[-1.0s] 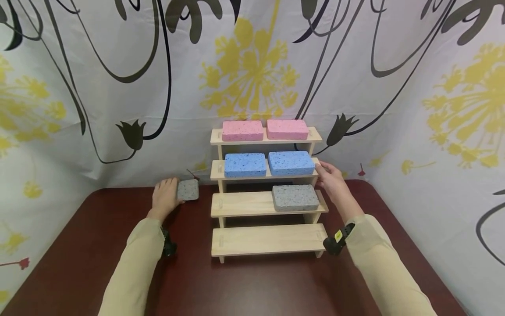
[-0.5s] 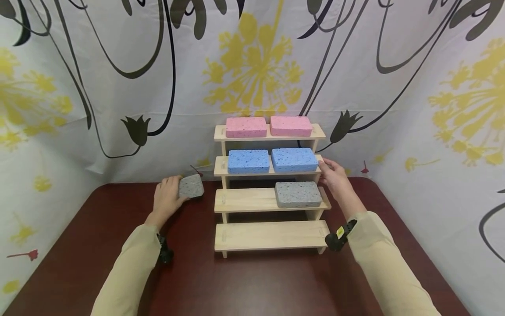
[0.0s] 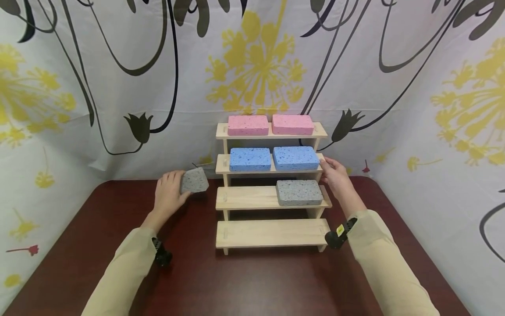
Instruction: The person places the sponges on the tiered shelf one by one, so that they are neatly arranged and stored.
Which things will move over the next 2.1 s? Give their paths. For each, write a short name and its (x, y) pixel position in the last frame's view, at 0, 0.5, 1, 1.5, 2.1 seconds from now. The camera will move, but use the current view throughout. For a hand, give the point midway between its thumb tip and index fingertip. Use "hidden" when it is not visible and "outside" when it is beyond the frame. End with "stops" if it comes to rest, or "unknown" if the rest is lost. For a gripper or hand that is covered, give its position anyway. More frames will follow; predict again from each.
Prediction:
gray speckled sponge: (192, 182) (195, 178) (213, 182) (238, 186) (255, 193)
left hand: (192, 182) (195, 179) (213, 181) (240, 185) (258, 195)

